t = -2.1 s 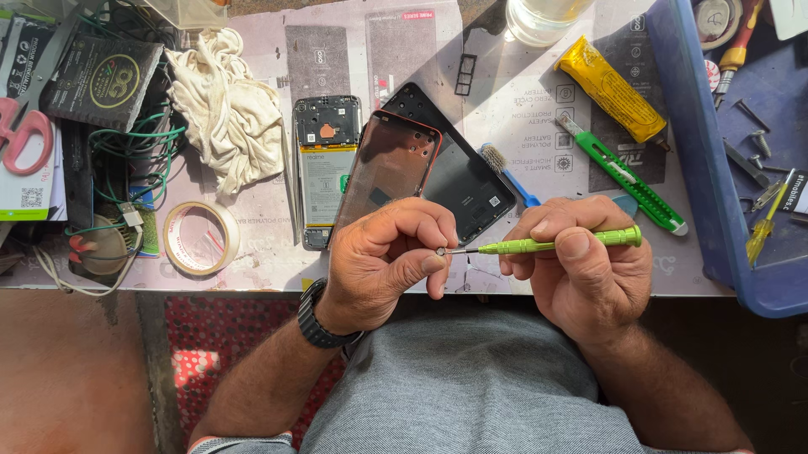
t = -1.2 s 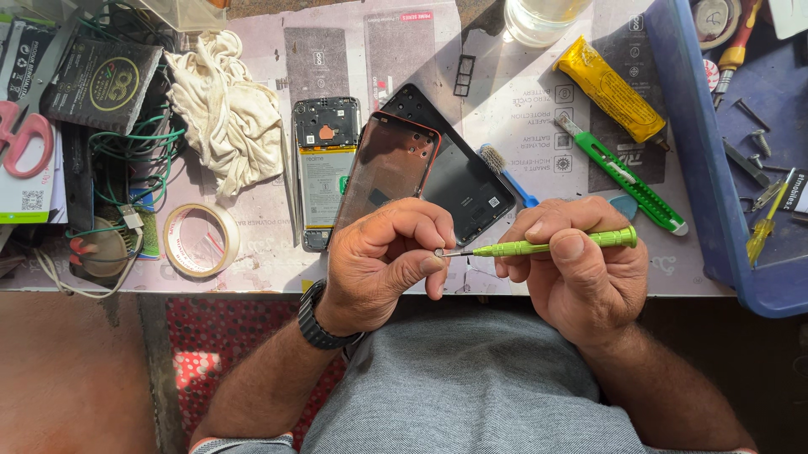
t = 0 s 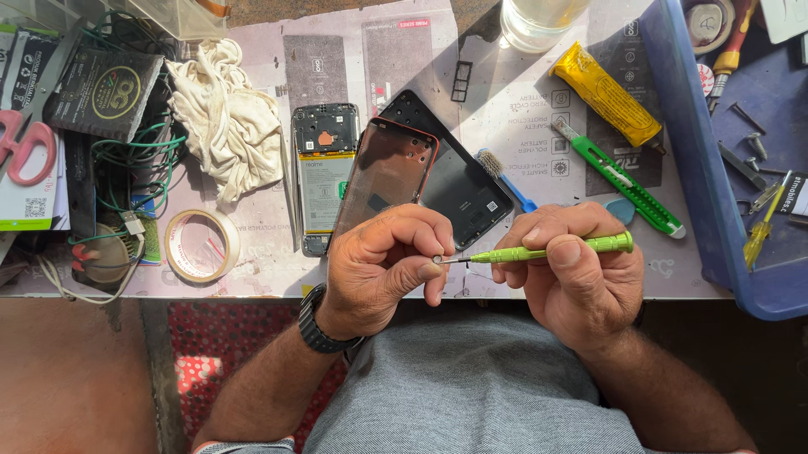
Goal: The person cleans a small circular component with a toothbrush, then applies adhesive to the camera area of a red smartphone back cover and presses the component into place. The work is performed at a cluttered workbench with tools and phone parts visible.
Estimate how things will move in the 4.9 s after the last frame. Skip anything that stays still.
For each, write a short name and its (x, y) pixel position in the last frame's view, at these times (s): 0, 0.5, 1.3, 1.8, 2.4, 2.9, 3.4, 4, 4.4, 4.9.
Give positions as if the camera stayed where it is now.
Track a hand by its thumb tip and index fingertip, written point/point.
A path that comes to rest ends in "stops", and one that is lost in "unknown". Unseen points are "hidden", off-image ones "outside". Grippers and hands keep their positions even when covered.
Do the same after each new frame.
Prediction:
green precision screwdriver: (538, 252) (536, 250) (535, 249) (686, 261) (667, 229) (654, 224) (649, 243) (644, 316) (583, 312) (571, 300)
small circular component: (437, 260) (436, 260) (433, 262) (414, 260) hidden hidden hidden (498, 232) (475, 240) (476, 241)
left hand: (431, 264)/(432, 252) (430, 265)/(431, 253) (427, 264)/(431, 253) (412, 266)/(412, 253) (605, 134)/(604, 122) (614, 127)/(617, 110) (625, 120)/(624, 102) (489, 244)/(498, 226) (467, 252)/(476, 231) (472, 253)/(477, 235)
right hand: (571, 243)/(538, 248) (571, 244)/(537, 246) (571, 243)/(539, 242) (709, 271)/(688, 248) (646, 236)/(678, 224) (629, 230)/(660, 213) (628, 253)/(661, 237) (639, 335)/(666, 316) (568, 320)/(605, 304) (557, 310)/(589, 295)

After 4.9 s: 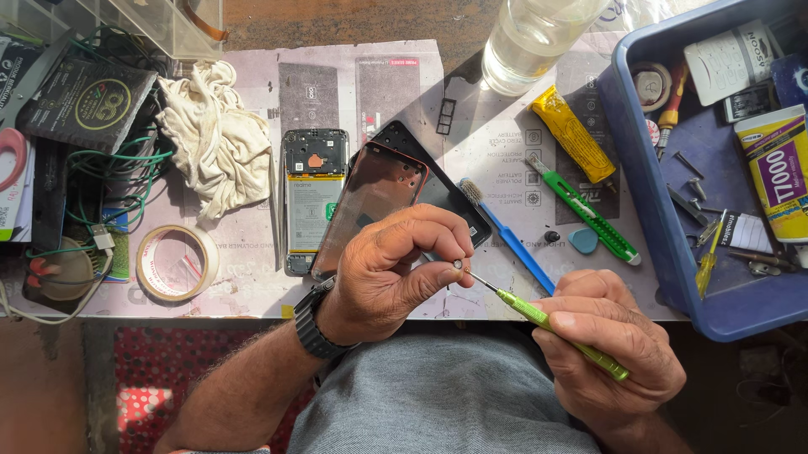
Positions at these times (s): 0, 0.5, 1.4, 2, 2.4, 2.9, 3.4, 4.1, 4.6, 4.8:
green precision screwdriver: (544, 320) (537, 315) stops
right hand: (531, 330)/(561, 315) (523, 327)/(551, 312) (518, 325)/(541, 309) (522, 324)/(544, 310) (525, 326)/(548, 310) (522, 322)/(545, 306) (521, 325)/(543, 308) (521, 319)/(544, 302) (517, 320)/(540, 305) (521, 325)/(545, 310)

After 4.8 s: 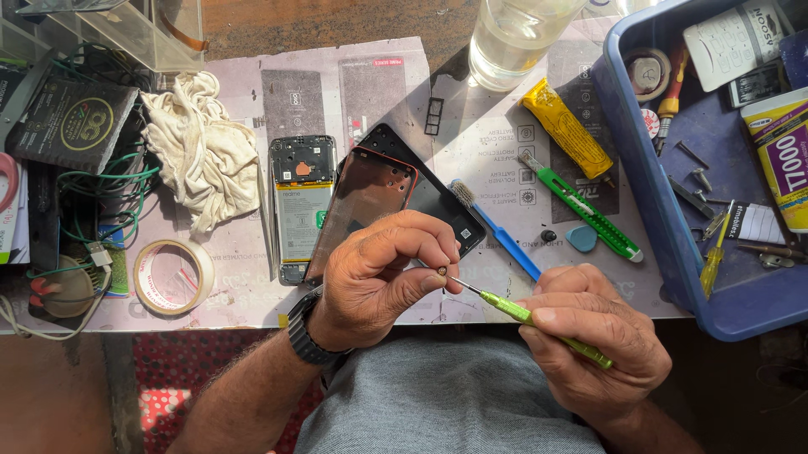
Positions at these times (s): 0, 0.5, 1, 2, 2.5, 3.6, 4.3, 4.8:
green precision screwdriver: (529, 318) (529, 315) (597, 284) (575, 219) stops
small circular component: (442, 271) (438, 270) (421, 283) hidden hidden (448, 291) hidden hidden
left hand: (438, 281)/(443, 261) (435, 280)/(438, 258) (418, 291)/(422, 271) (461, 320)/(460, 298) (454, 317)/(459, 296) (442, 302)/(450, 285) (445, 295)/(455, 284) (456, 297)/(462, 283)
right hand: (520, 327)/(543, 313) (519, 321)/(539, 308) (589, 289)/(600, 288) (466, 318)/(470, 261) (465, 309)/(469, 262) (549, 346)/(550, 289) (492, 366)/(493, 297) (479, 358)/(504, 310)

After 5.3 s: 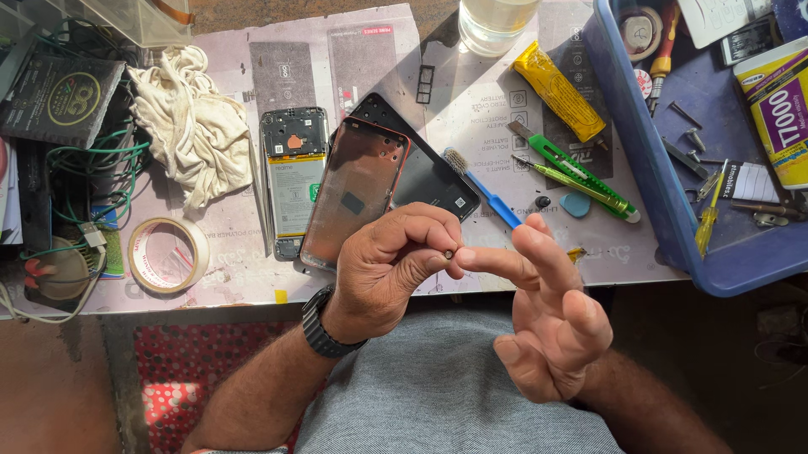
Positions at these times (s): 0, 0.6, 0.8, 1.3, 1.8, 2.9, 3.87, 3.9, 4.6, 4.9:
small circular component: (448, 253) (446, 252) (446, 251) (444, 255) (437, 252) (430, 254) (419, 253) (418, 252) (435, 268) (432, 268)
left hand: (441, 259)/(450, 250) (443, 256)/(450, 252) (443, 255)/(450, 248) (439, 261)/(447, 252) (427, 259)/(437, 248) (423, 260)/(431, 251) (413, 260)/(419, 246) (413, 260)/(418, 246) (429, 276)/(434, 265) (426, 275)/(434, 266)
right hand: (504, 330)/(579, 292) (493, 323)/(555, 285) (493, 320)/(553, 283) (559, 332)/(625, 272) (562, 253)/(531, 203) (498, 292)/(501, 281) (506, 265)/(499, 231) (504, 264)/(498, 230) (502, 308)/(515, 262) (480, 290)/(489, 266)

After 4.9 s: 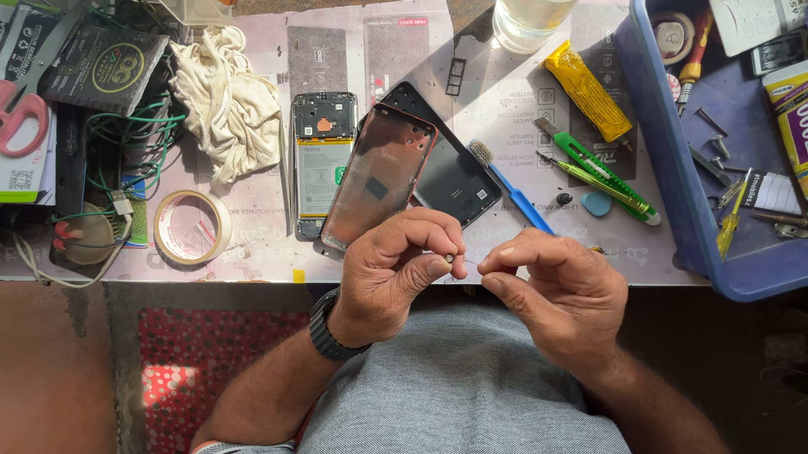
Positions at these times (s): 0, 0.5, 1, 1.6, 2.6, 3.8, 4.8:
left hand: (443, 264)/(451, 256) (437, 263)/(442, 250) (437, 261)/(442, 251) (451, 267)/(454, 252) (457, 266)/(464, 254) (462, 267)/(464, 257) (441, 264)/(451, 258)
right hand: (495, 283)/(506, 259) (500, 272)/(501, 247) (491, 275)/(497, 262) (466, 263)/(473, 226) (469, 257)/(468, 233) (474, 260)/(474, 237) (470, 293)/(476, 277)

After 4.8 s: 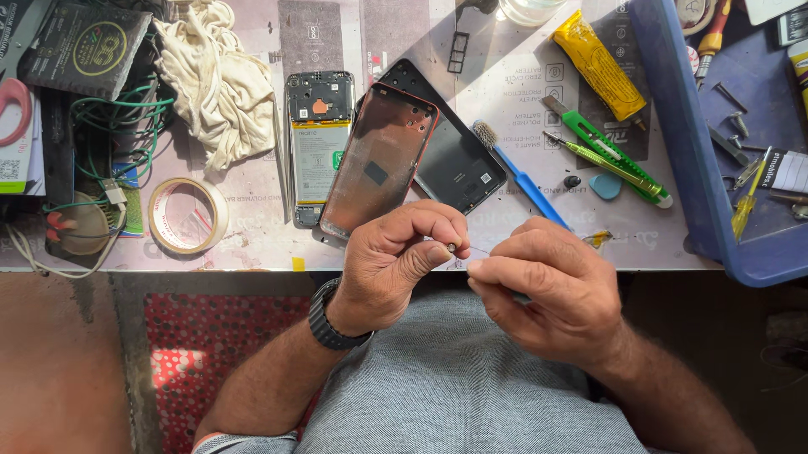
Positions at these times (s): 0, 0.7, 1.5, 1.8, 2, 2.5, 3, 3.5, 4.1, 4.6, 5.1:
small circular component: (451, 247) (450, 245) (449, 243) (450, 238) (455, 234) (462, 228) (448, 232) (457, 243) (465, 239) (471, 235) (478, 218)
left hand: (443, 251)/(453, 244) (447, 247)/(455, 241) (445, 247)/(450, 238) (445, 241)/(450, 236) (451, 239)/(454, 231) (455, 233)/(460, 222) (441, 238)/(451, 230) (449, 244)/(461, 235) (455, 240)/(467, 233) (429, 226)/(475, 231) (422, 227)/(471, 214)
right hand: (473, 280)/(480, 264) (464, 274)/(457, 243) (469, 276)/(463, 241) (472, 272)/(463, 242) (474, 264)/(466, 236) (474, 267)/(469, 231) (499, 254)/(546, 201) (457, 246)/(474, 210) (454, 238)/(470, 206) (474, 229)/(520, 154) (485, 218)/(531, 147)

